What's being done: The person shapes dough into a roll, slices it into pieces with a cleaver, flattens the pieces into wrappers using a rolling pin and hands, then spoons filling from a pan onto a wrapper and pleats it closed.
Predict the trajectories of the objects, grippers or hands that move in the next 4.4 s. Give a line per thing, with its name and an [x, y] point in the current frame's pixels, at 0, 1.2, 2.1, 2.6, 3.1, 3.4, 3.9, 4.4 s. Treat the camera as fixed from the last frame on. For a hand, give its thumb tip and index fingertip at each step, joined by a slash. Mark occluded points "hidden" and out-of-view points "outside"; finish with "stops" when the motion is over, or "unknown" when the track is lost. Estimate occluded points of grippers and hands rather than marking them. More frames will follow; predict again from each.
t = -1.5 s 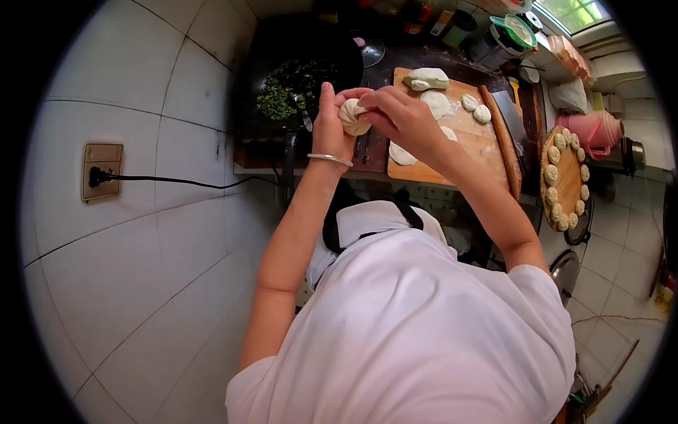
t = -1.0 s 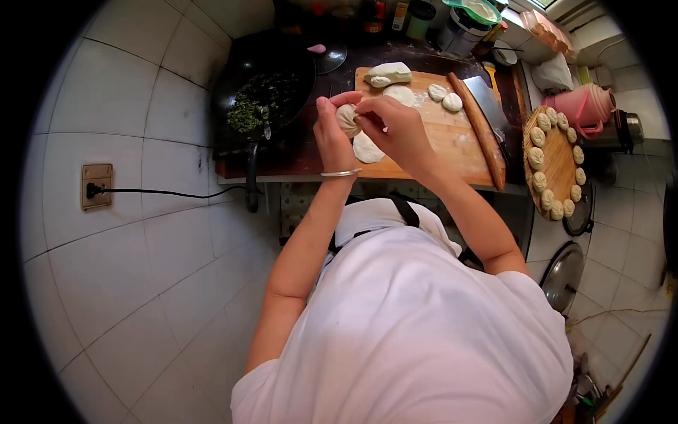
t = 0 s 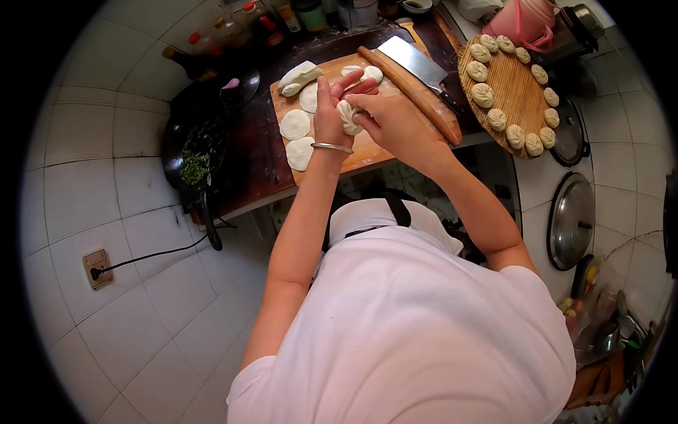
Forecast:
pleated dough bun: [350, 117] [498, 84] stops
round dough wrapper (bun): hidden [339, 128] [282, 133] [157, 250] [160, 245] [165, 242] [162, 231] [169, 193]
metal spoon: hidden hidden hidden [197, 171] [190, 143] [188, 156] [200, 164] [175, 171]
left hand: [317, 79]/[359, 74] [336, 125]/[325, 116] [264, 143]/[271, 125] [149, 263]/[148, 241] [153, 255]/[149, 235] [157, 251]/[157, 229] [153, 237]/[157, 215] [159, 202]/[165, 181]
right hand: [359, 118]/[351, 103] [497, 85]/[499, 79] [340, 127]/[337, 126] [204, 173]/[210, 164] [194, 139]/[194, 135] [196, 149]/[193, 150] [205, 160]/[208, 158] [184, 168]/[186, 165]

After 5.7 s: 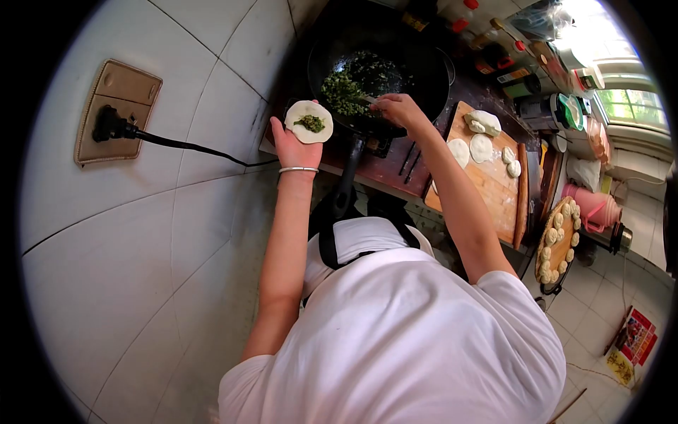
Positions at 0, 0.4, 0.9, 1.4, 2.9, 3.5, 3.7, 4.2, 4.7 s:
round dough wrapper (bun): [309, 122] [352, 91] [354, 90] [320, 106] [360, 85] [356, 84] [356, 83] [350, 90] [339, 100]
metal spoon: [366, 100] [371, 89] [371, 96] [387, 89] [391, 84] [374, 94] [375, 90] [367, 95] [375, 84]
left hand: [270, 118]/[305, 99] [307, 84]/[343, 68] [308, 81]/[345, 64] [281, 100]/[312, 82] [318, 73]/[351, 59] [312, 74]/[344, 57] [311, 74]/[344, 57] [307, 76]/[342, 63] [301, 87]/[333, 76]
right hand: [378, 103]/[372, 107] [398, 116]/[388, 95] [393, 122]/[385, 101] [399, 93]/[396, 91] [408, 116]/[408, 98] [394, 126]/[393, 105] [393, 123]/[393, 102] [387, 127]/[381, 106] [395, 116]/[393, 98]

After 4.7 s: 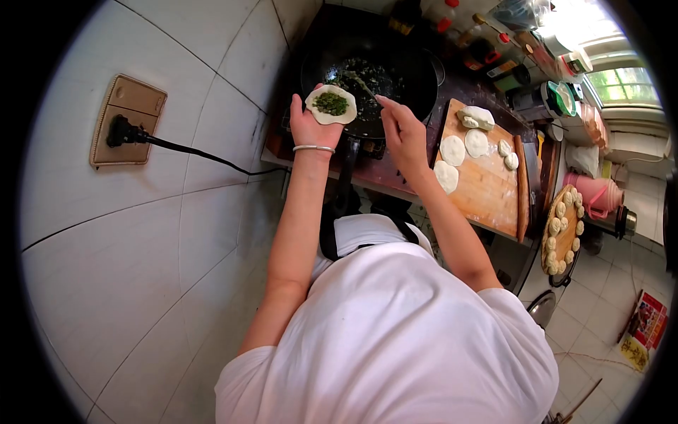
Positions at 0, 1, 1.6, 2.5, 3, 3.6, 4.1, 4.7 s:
round dough wrapper (bun): [331, 105] [358, 143] [378, 152] [485, 193] [536, 223] [542, 250] [542, 240] [540, 245]
metal spoon: [364, 88] [365, 116] stops
left hand: [294, 95]/[324, 84] [332, 117]/[363, 120] [365, 126]/[388, 129] [503, 174]/[496, 176] [546, 205]/[543, 209] [554, 239]/[548, 239] [548, 224]/[541, 224] [552, 234]/[547, 232]
right hand: [383, 116]/[380, 99] [380, 143]/[378, 139] [398, 155]/[400, 141] [494, 195]/[498, 188] [537, 232]/[539, 229] [544, 255]/[548, 251] [543, 249]/[545, 247] [539, 251]/[544, 246]

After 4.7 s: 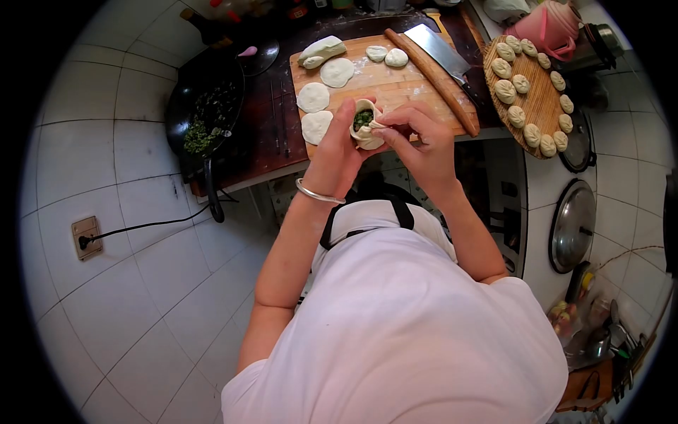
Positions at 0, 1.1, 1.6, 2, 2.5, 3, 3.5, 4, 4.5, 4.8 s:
round dough wrapper (bun): [367, 124] [358, 133] [355, 127] [361, 118] [352, 116] [348, 129] [346, 138] [351, 131] [381, 155] [397, 108]
left hand: [344, 98]/[378, 100] [334, 98]/[370, 104] [329, 97]/[369, 102] [344, 91]/[370, 98] [321, 97]/[359, 91] [320, 110]/[347, 102] [330, 110]/[352, 106] [335, 93]/[368, 106] [380, 123]/[393, 140] [373, 89]/[383, 100]
right hand: [380, 132]/[385, 119] [370, 135]/[375, 124] [366, 130]/[374, 119] [365, 123]/[370, 110] [368, 113]/[368, 106] [362, 127]/[362, 118] [368, 141]/[361, 137] [358, 136]/[352, 118] [379, 158]/[379, 143] [403, 101]/[401, 98]

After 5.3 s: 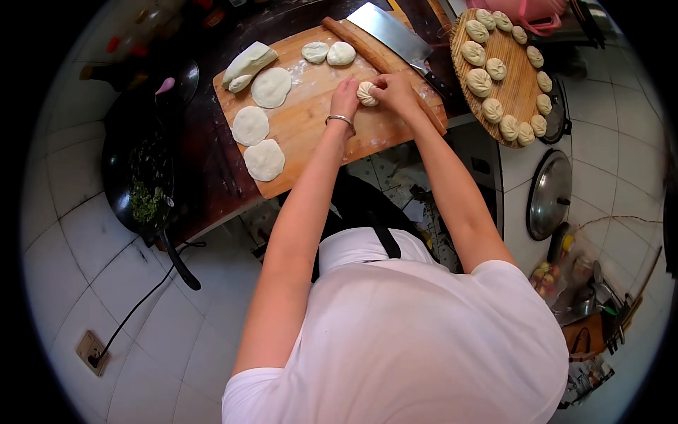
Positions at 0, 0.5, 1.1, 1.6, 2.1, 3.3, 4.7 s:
round dough wrapper (bun): [368, 93] [368, 100] [470, 94] [507, 95] stops
round dough wrapper: [264, 160] [264, 160] [262, 159] [264, 162] [162, 273] [142, 248] [140, 239]
metal spoon: [163, 200] [163, 200] [163, 200] [163, 200] [163, 200] [149, 200] [136, 242]
left hand: [354, 79]/[358, 80] [342, 92]/[347, 94] [257, 159]/[240, 161] [261, 164]/[251, 164] [153, 289]/[146, 264] [132, 253]/[130, 240] [131, 247]/[128, 232]
right hand: [370, 92]/[372, 84] [381, 90]/[380, 79] [465, 104]/[468, 82] [522, 92]/[529, 84] [188, 191]/[192, 183] [148, 203]/[154, 204] [155, 253]/[138, 246]

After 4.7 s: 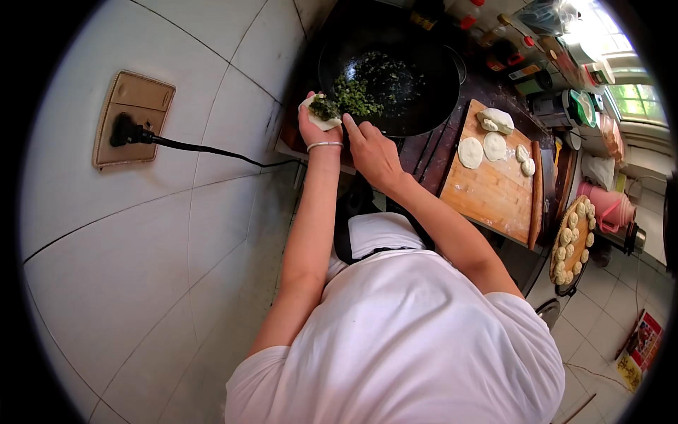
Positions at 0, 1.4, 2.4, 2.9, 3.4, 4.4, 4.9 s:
round dough wrapper: [322, 112] [324, 113] [340, 109] [320, 129] [333, 127] [350, 101] [362, 117]
metal spoon: [338, 112] [344, 115] [353, 116] [367, 112] [348, 135] [391, 90] [399, 125]
left hand: [299, 105]/[310, 91] [302, 105]/[310, 94] [318, 97]/[329, 85] [298, 120]/[309, 108] [312, 120]/[321, 106] [327, 89]/[340, 78] [330, 94]/[360, 93]
right hand: [356, 145]/[348, 119] [358, 138]/[356, 118] [381, 145]/[364, 123] [379, 129]/[375, 118] [367, 162]/[358, 141] [412, 117]/[406, 100] [409, 120]/[408, 120]

